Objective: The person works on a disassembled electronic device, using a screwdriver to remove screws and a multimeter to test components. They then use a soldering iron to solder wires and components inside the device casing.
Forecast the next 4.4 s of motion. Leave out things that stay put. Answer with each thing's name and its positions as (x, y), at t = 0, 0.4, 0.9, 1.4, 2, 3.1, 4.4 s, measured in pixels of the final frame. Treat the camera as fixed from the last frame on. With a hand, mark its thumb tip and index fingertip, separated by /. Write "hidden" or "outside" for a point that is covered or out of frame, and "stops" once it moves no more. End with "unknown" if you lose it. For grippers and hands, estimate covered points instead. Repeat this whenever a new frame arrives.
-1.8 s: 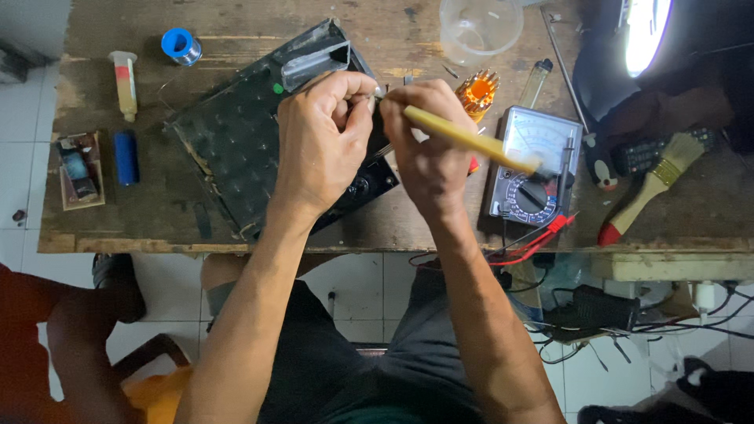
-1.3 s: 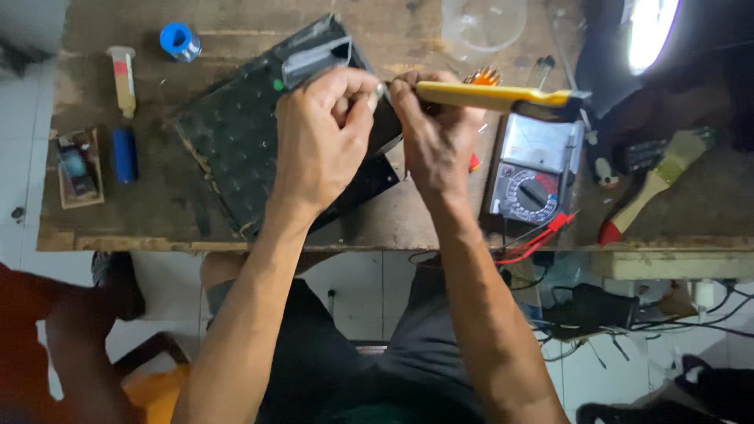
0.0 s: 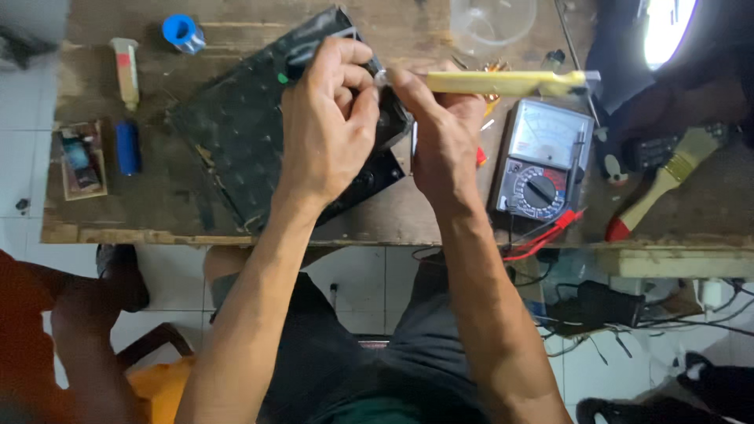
yellow utility knife: (495, 82) (494, 78) (497, 72) (504, 63) (498, 83) (505, 83) (472, 132)
left hand: (369, 88)/(368, 63) (370, 89)/(367, 58) (373, 89)/(366, 55) (372, 91)/(365, 56) (374, 87)/(365, 53) (372, 92)/(375, 57) (373, 87)/(382, 99)
right hand: (397, 73)/(404, 82) (401, 72)/(416, 89) (394, 74)/(416, 90) (400, 70)/(420, 85) (409, 70)/(427, 80) (395, 79)/(425, 103) (394, 86)/(397, 91)

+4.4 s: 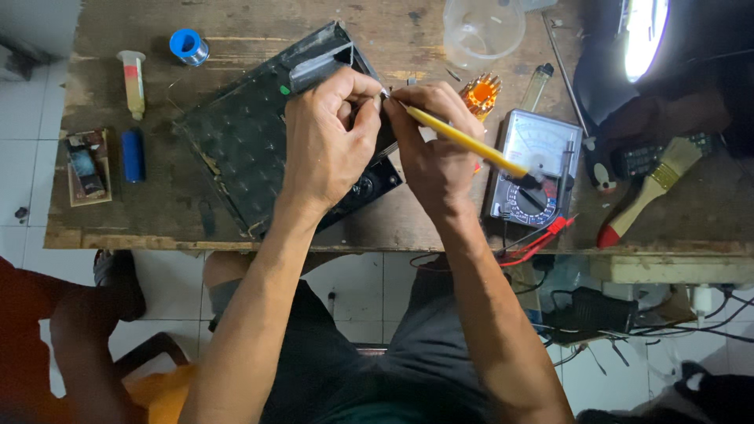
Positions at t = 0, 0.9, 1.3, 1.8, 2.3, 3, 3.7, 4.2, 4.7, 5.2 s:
yellow utility knife: (464, 140) (450, 159) (462, 158) (455, 154) (454, 160) (451, 152) (469, 162) (487, 163) (496, 170) (481, 128)
left hand: (371, 98)/(379, 109) (373, 100)/(380, 104) (372, 102)/(381, 107) (375, 100)/(382, 108) (377, 98)/(383, 108) (372, 99)/(381, 106) (374, 102)/(385, 87) (377, 98)/(388, 87) (368, 83)/(368, 67) (365, 96)/(371, 75)
right hand: (390, 97)/(394, 102) (391, 99)/(392, 103) (386, 107)/(387, 111) (389, 105)/(390, 108) (392, 102)/(392, 106) (391, 102)/(392, 105) (389, 123)/(395, 125) (425, 142)/(424, 139) (426, 133)/(434, 126) (400, 107)/(405, 104)

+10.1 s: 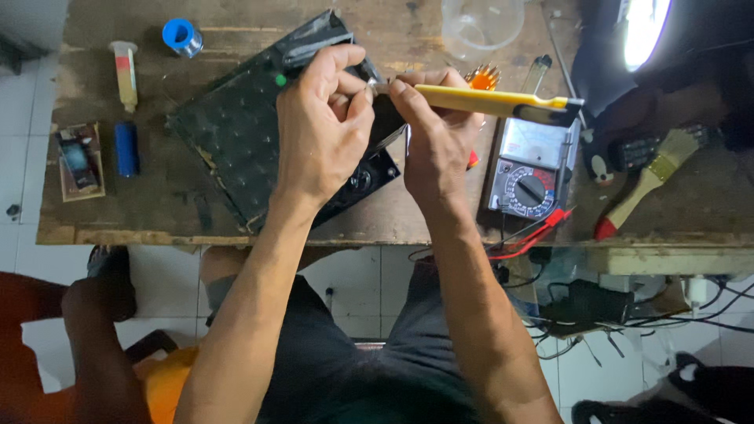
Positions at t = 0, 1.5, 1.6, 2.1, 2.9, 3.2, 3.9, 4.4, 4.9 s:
yellow utility knife: (483, 101) (477, 106) (478, 105) (457, 159) (424, 157) (403, 165) (415, 162) stops
blue solder wire spool: (181, 37) (181, 37) (181, 37) (181, 37) (181, 37) (181, 37) (181, 37) (181, 58) (128, 182)
left hand: (359, 96)/(367, 59) (362, 93)/(367, 54) (358, 95)/(364, 57) (372, 81)/(376, 80) (369, 97)/(383, 93) (347, 122)/(365, 87) (192, 60)/outside (214, 65)/(191, 48) (144, 192)/(120, 163)
right hand: (397, 86)/(405, 88) (395, 89)/(404, 88) (399, 87)/(410, 89) (424, 195)/(444, 134) (413, 185)/(417, 169) (414, 184)/(415, 169) (413, 186)/(416, 172) (410, 182)/(415, 170) (372, 217)/(393, 164)

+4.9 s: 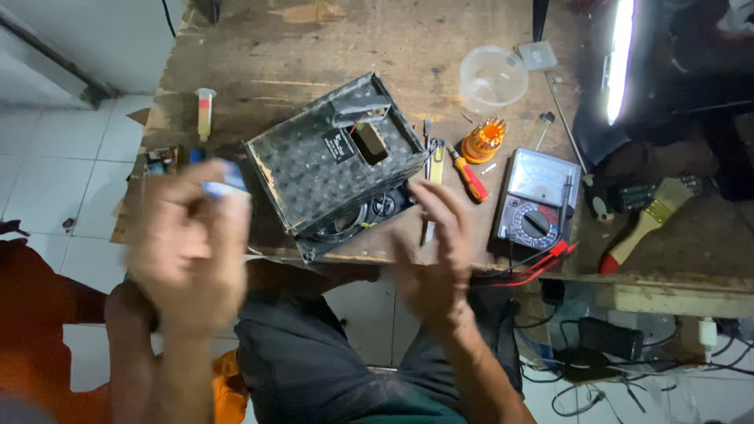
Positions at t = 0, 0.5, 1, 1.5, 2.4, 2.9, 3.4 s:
blue solder wire spool: (226, 184) (284, 172) (291, 165) stops
black plastic battery holder: (359, 112) (359, 112) (359, 112) (357, 108) (386, 128) (385, 123) (372, 106)
left hand: (232, 193)/(221, 171) (295, 172)/(295, 156) (364, 215)/(368, 173) (358, 180)/(358, 170) (397, 167)/(396, 169) (391, 159)/(389, 168) (397, 150)/(392, 158)
right hand: (396, 231)/(415, 188) (361, 305)/(338, 280) (384, 188)/(378, 180) (380, 115)/(382, 116) (429, 156)/(424, 145) (408, 128)/(413, 120) (409, 136)/(410, 127)

